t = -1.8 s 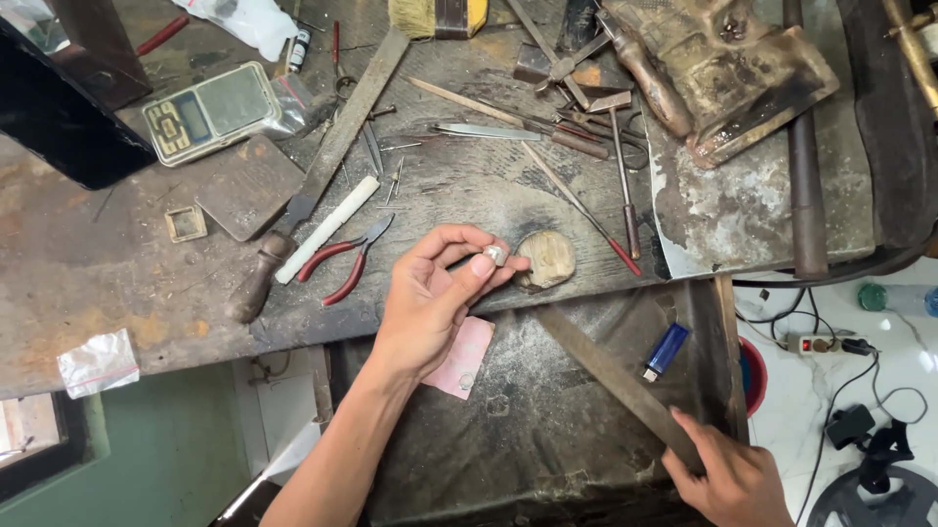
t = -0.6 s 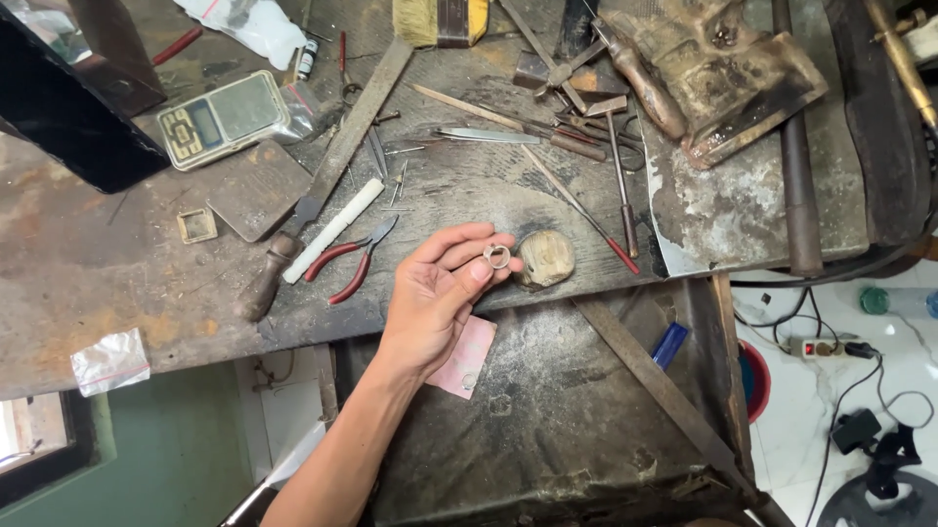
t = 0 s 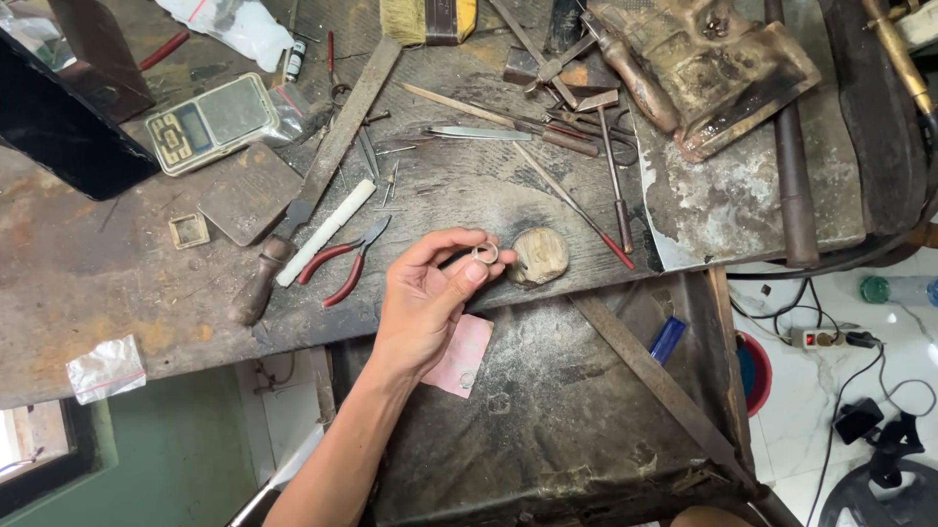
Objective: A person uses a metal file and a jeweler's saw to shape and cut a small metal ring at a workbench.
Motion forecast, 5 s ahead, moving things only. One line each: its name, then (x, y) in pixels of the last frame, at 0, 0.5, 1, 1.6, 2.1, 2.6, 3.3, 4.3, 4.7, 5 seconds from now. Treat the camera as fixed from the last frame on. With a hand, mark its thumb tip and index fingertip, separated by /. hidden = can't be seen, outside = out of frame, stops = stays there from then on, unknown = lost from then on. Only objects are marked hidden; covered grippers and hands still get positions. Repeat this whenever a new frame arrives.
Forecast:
small silver ring: (485, 253) (484, 261) (483, 253) (505, 246) (565, 243) (566, 241) (557, 232) stops
jeweler's saw with wooden handle: (569, 54) (569, 54) (569, 49) (701, 212) (598, 250) (571, 261) (585, 256) (598, 254) (568, 254) (565, 256)
left hand: (484, 266)/(479, 236) (489, 278)/(486, 267) (480, 267)/(474, 243) (509, 267)/(498, 232) (567, 256)/(564, 233) (567, 253)/(558, 232) (559, 245)/(549, 224) (562, 245)/(561, 225) (559, 249)/(552, 226) (557, 251)/(551, 229)
right hand: (765, 502)/(766, 464) (697, 222)/(706, 193) (615, 73)/(623, 31) (679, 325)/(702, 260) (607, 346)/(613, 311) (589, 342)/(599, 314) (594, 344)/(601, 312) (598, 344)/(603, 309) (582, 347)/(591, 319) (579, 346)/(591, 316)

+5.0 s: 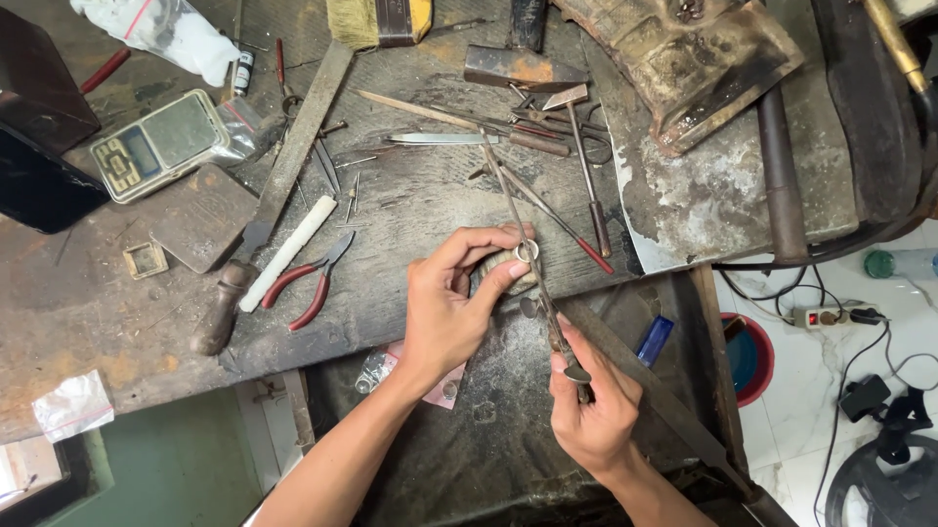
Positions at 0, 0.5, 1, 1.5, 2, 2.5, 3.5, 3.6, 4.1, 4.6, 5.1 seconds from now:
jeweler's saw with wooden handle: (536, 268) (536, 269) (527, 273) (519, 281) stops

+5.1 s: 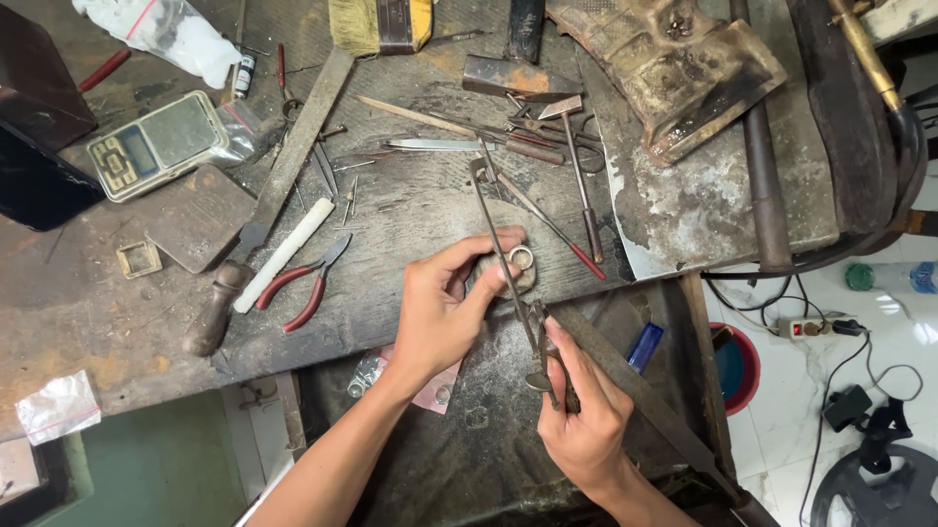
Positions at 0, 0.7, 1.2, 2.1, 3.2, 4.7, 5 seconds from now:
small silver ring: (520, 259) (516, 250) (503, 239) (495, 239) stops
jeweler's saw with wooden handle: (513, 285) (509, 292) (499, 287) (489, 285) (502, 316) (492, 306) (497, 287)
left hand: (513, 266)/(518, 246) (514, 260)/(514, 245) (500, 250)/(496, 241) (471, 251)/(473, 267) stops
right hand: (552, 362)/(555, 329) (549, 366)/(554, 330) (536, 360)/(540, 325) (528, 359)/(532, 324) (538, 393)/(543, 356) (531, 384)/(535, 347) (534, 374)/(536, 337)

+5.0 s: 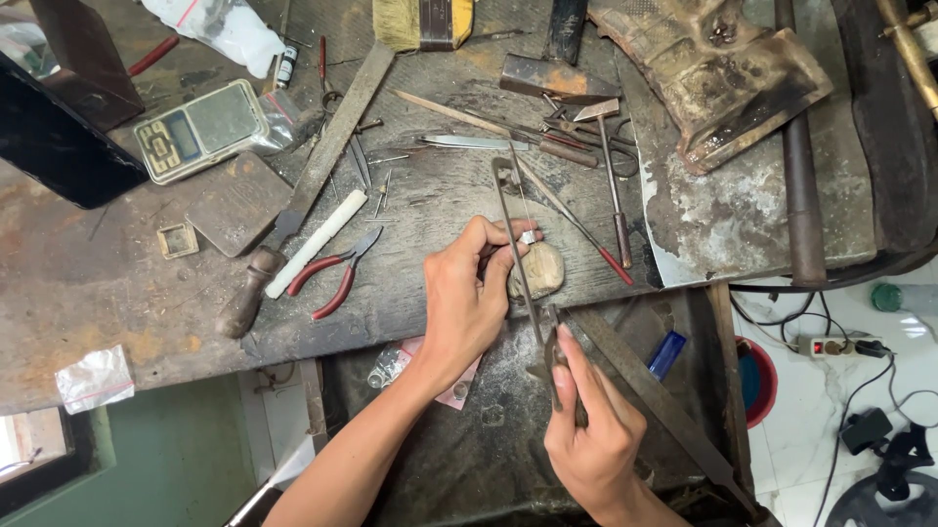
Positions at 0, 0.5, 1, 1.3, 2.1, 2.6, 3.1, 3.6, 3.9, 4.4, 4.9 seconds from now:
jeweler's saw with wooden handle: (526, 285) (511, 269) (515, 276) (522, 294) (618, 306) (630, 302) (634, 293) (603, 272) (563, 271) (545, 265) (539, 275)
left hand: (506, 246)/(504, 259) (500, 249)/(500, 261) (501, 248)/(502, 259) (503, 246)/(501, 259) (521, 247)/(507, 253) (522, 250)/(511, 224) (534, 250)/(512, 246) (528, 248)/(519, 244) (524, 253)/(518, 251) (519, 246)/(514, 250) (514, 242)/(501, 257)
right hand: (560, 373)/(563, 337) (550, 355)/(552, 321) (554, 361)/(556, 324) (553, 378)/(559, 340) (597, 393)/(608, 357) (595, 390)/(607, 355) (590, 394)/(604, 352) (576, 377)/(579, 340) (563, 372)/(560, 349) (556, 367)/(558, 334) (556, 364)/(558, 332)

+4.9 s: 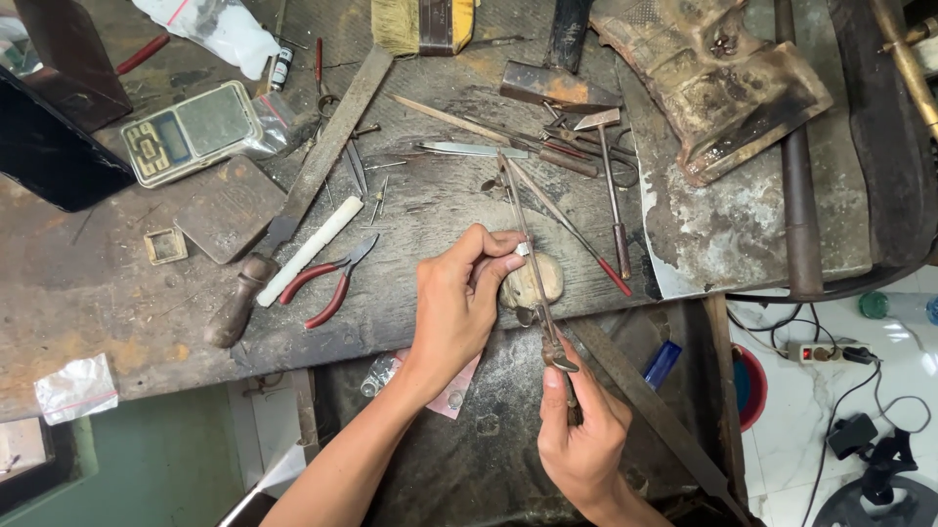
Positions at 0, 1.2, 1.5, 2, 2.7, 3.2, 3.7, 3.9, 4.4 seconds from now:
jeweler's saw with wooden handle: (538, 285) (516, 285) (517, 287) (535, 320) (550, 265) (534, 272) (530, 281) (528, 290) (538, 320)
right hand: (553, 377)/(556, 343) (551, 371)/(555, 337) (552, 375)/(555, 342) (560, 402)/(567, 370) (557, 370)/(555, 334) (553, 367)/(560, 336) (547, 368)/(555, 332) (547, 378)/(557, 341) (557, 405)/(566, 370)

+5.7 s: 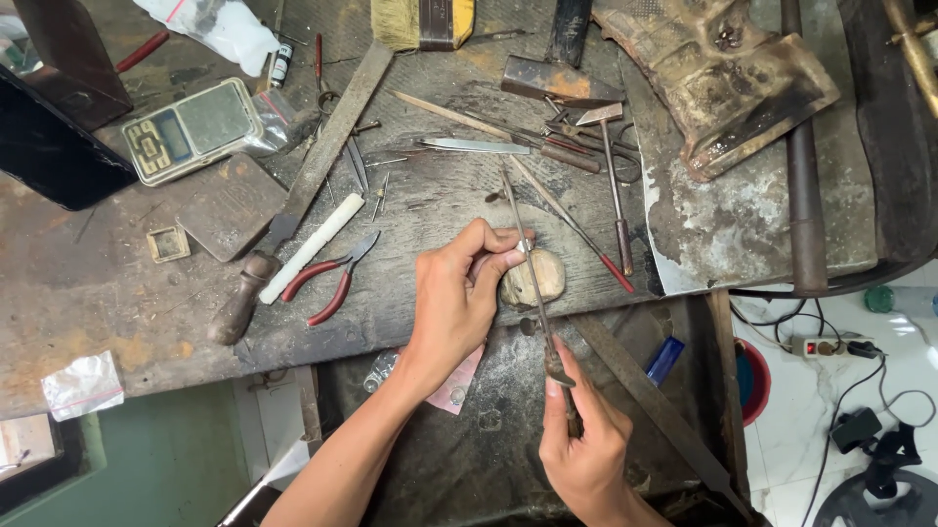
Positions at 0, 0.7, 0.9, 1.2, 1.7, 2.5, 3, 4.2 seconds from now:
small silver ring: (523, 246) (520, 246) (516, 245) (516, 251) (511, 262) (519, 251) (517, 250) (530, 245)
jeweler's saw with wooden handle: (538, 294) (635, 307) (622, 303) (613, 307) (605, 307) (603, 308) (603, 310) (542, 280)
left hand: (515, 249)/(501, 264) (521, 257)/(513, 242) (523, 257)/(513, 232) (526, 261)/(521, 233) (527, 263)/(511, 262) (528, 261)/(515, 225) (527, 262)/(523, 223) (518, 252)/(517, 257)
right hand: (552, 385)/(563, 350) (598, 390)/(611, 358) (597, 390)/(609, 357) (591, 391)/(603, 356) (587, 390)/(603, 357) (585, 391)/(600, 357) (585, 391)/(599, 357) (559, 370)/(559, 342)

